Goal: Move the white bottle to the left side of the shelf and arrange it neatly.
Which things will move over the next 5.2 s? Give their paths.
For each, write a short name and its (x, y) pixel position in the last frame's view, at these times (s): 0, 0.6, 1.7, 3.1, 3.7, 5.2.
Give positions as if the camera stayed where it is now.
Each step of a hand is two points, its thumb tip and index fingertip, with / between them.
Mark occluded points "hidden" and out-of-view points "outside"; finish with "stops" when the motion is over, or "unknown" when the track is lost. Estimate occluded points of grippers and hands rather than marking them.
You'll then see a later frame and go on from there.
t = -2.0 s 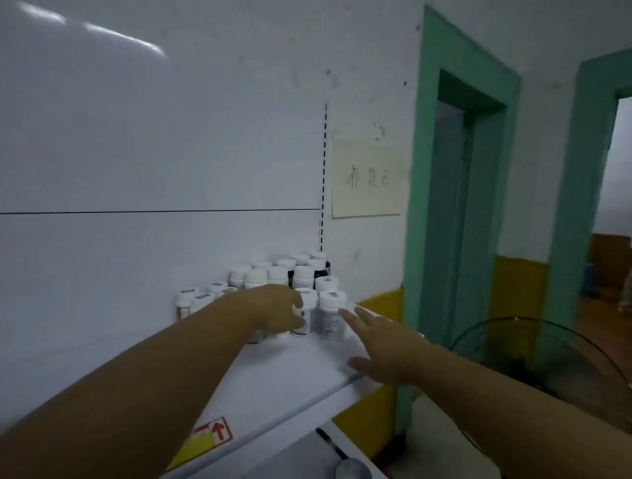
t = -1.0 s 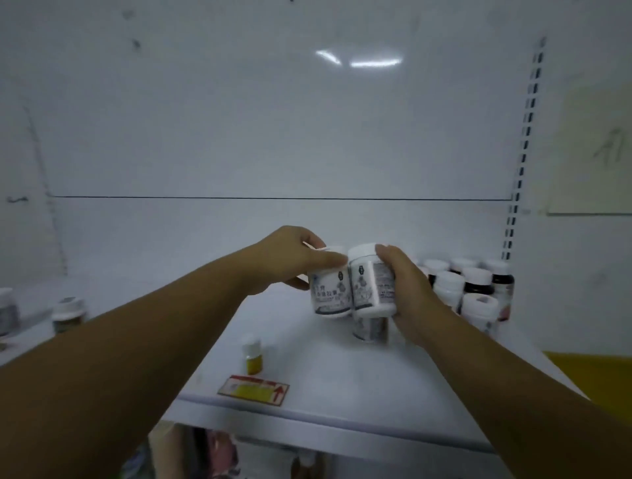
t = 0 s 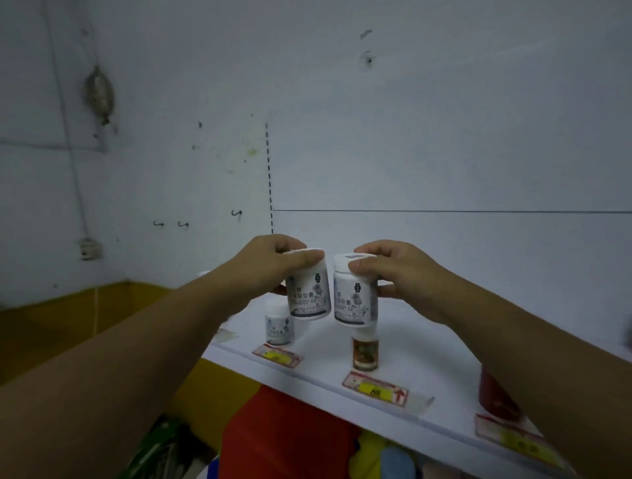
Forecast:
white bottle with grey label: (308, 285) (279, 265) (291, 298) stops
white bottle with grey label: (355, 289) (314, 312) (309, 327) stops
left hand: (319, 250)/(314, 254) (285, 248)/(278, 246) (315, 270)/(319, 253) outside outside outside
right hand: (350, 264)/(348, 257) (302, 299)/(304, 281) (325, 292)/(345, 266) outside outside outside

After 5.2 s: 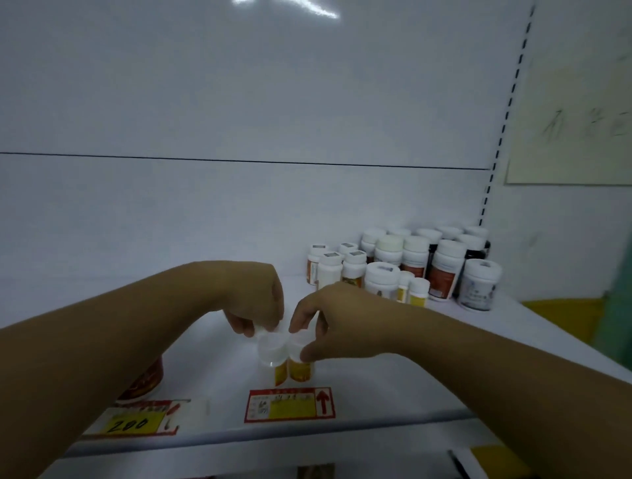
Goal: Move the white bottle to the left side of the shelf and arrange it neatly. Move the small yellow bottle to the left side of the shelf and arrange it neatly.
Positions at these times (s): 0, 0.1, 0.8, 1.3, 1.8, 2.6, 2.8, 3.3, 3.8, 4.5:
white bottle with grey label: (382, 281) (382, 281) (386, 293) (376, 264) (51, 278) outside outside outside outside hidden
white bottle with grey label: (480, 284) (480, 284) (478, 287) (435, 252) (169, 268) outside outside outside outside hidden
left hand: (275, 320)/(280, 317) (278, 322)/(283, 320) (411, 274)/(389, 259) (394, 222)/(373, 232) (91, 195)/(61, 218) outside outside outside outside (180, 287)/(219, 223)
right hand: (295, 349)/(281, 324) (295, 350)/(283, 321) (478, 262)/(480, 250) (447, 213)/(442, 200) (145, 212)/(161, 188) outside outside outside outside (277, 351)/(303, 283)

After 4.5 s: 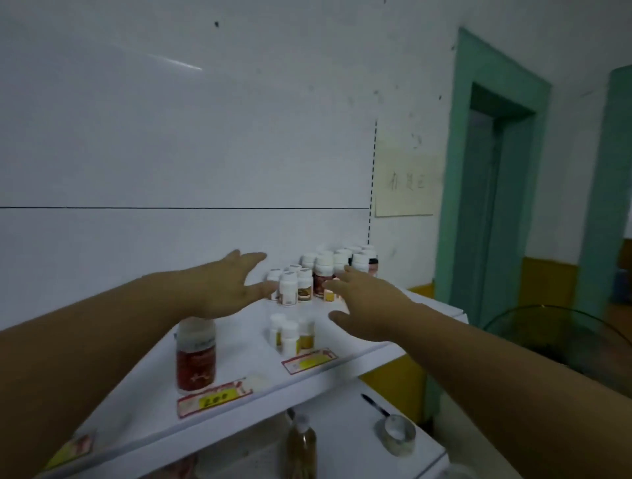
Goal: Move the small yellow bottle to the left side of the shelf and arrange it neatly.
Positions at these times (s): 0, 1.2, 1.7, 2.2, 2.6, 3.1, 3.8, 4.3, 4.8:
small yellow-label bottle: hidden (334, 291) (311, 275) (275, 310) stops
small yellow-label bottle: hidden (351, 292) (328, 281) (300, 315) stops
small yellow-label bottle: (340, 285) (340, 285) (340, 285) (340, 285) (340, 285) (342, 287) (331, 291) (290, 310) (289, 310)
white bottle with orange-green label: (287, 288) (287, 288) (287, 288) (287, 288) (287, 288) (288, 296) (277, 292) (249, 277) (224, 253)
left hand: (278, 282)/(268, 250) (342, 283)/(334, 281) (316, 262)/(309, 259) (280, 301)/(270, 302) (283, 291)/(267, 296) (328, 275)/(324, 273) (301, 270)/(288, 263) (274, 251)/(267, 241) (256, 211)/(240, 214)
right hand: (326, 310)/(321, 277) (348, 280)/(348, 280) (323, 270)/(322, 265) (295, 308)/(290, 307) (298, 303)/(293, 306) (347, 283)/(338, 276) (333, 279)/(330, 275) (289, 308)/(281, 304) (237, 234)/(232, 221)

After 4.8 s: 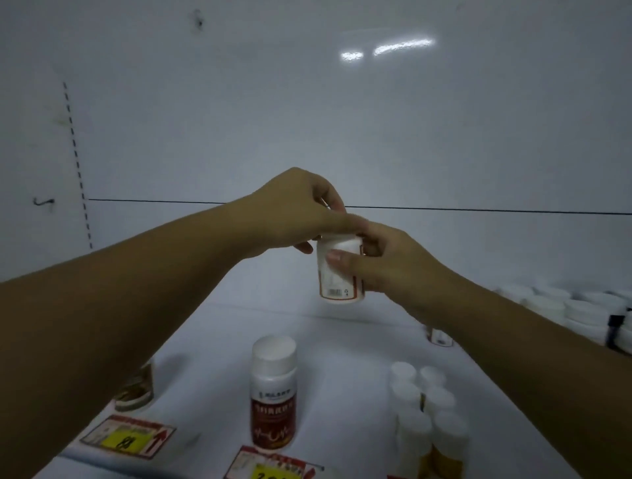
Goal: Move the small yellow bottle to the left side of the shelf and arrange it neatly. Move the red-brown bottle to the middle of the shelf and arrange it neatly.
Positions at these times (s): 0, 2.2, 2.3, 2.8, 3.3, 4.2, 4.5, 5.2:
white bottle with orange-green label: (340, 269) hidden hidden hidden hidden hidden hidden (150, 398)
red-brown label bottle with cream cap: hidden hidden hidden (535, 329) (525, 330) (547, 330) (541, 293) (100, 321)
red-brown label bottle with white cap: outside outside outside (623, 351) (618, 358) outside (616, 317) (174, 308)
left hand: (365, 217)/(348, 220) (438, 300)/(433, 287) (511, 313)/(496, 298) (585, 358)/(549, 329) (558, 381)/(516, 332) (588, 356)/(580, 340) (587, 319)/(563, 291) (63, 355)/(64, 283)
right hand: (326, 251)/(325, 231) (434, 341)/(429, 328) (530, 359)/(519, 349) outside (625, 362)/outside outside outside/(592, 294) (98, 267)/(125, 272)

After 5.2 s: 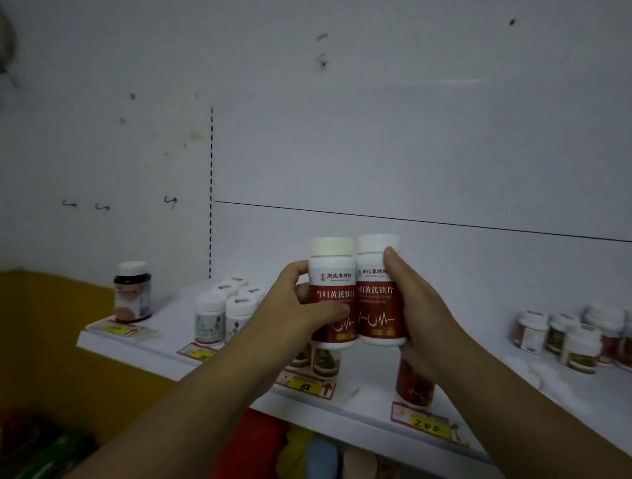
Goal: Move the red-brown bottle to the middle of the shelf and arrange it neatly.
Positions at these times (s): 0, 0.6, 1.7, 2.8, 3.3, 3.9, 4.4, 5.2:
white bottle with orange-green label: (531, 332) (531, 332) (531, 332) (531, 332) (538, 343) (547, 303) (329, 285) (303, 286)
white bottle with orange-green label: (581, 348) (581, 348) (581, 348) (579, 351) (580, 358) (586, 315) (372, 284) (342, 303)
red-brown label bottle with cream cap: (333, 292) (408, 257) (415, 320) stops
red-brown label bottle with white cap: (380, 289) (455, 257) (454, 374) stops
left hand: (346, 309)/(332, 265) (420, 217)/(421, 224) (425, 291)/(411, 287) (540, 323)/(535, 303) (559, 337)/(545, 325) (589, 267)/(544, 279) (355, 243)/(337, 247) (314, 270)/(307, 262)
right hand: (382, 256)/(355, 262) (448, 231)/(431, 235) (468, 350)/(484, 317) (592, 349)/(600, 317) (593, 349)/(597, 325) (616, 288)/(603, 289) (378, 254)/(368, 251) (337, 291)/(342, 284)

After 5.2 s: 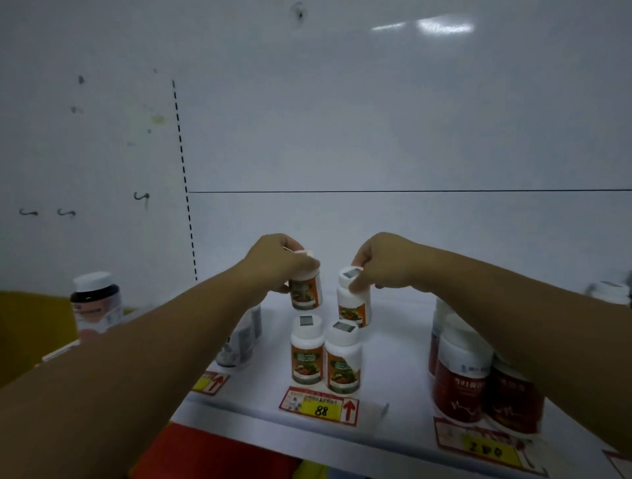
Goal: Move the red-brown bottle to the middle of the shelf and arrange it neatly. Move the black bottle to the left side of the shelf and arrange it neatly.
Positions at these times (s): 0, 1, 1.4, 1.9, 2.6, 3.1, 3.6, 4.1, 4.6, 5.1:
white bottle with orange-green label: (305, 282) (307, 309) hidden hidden hidden hidden hidden outside hidden hidden
white bottle with orange-green label: (354, 297) hidden hidden hidden hidden hidden hidden outside hidden hidden
red-brown label bottle with white cap: outside outside outside outside outside outside outside outside (512, 249) (476, 310)
black bottle with pink label: outside outside outside outside outside outside outside outside outside (618, 214)
left hand: (318, 262)/(307, 253) (303, 297)/(319, 301) (395, 241)/(391, 231) outside outside outside outside outside (550, 235)/(529, 190) (508, 308)/(501, 279)
right hand: (349, 285)/(352, 275) (313, 304)/(337, 312) (412, 278)/(416, 234) outside outside outside outside outside outside outside/(613, 180)

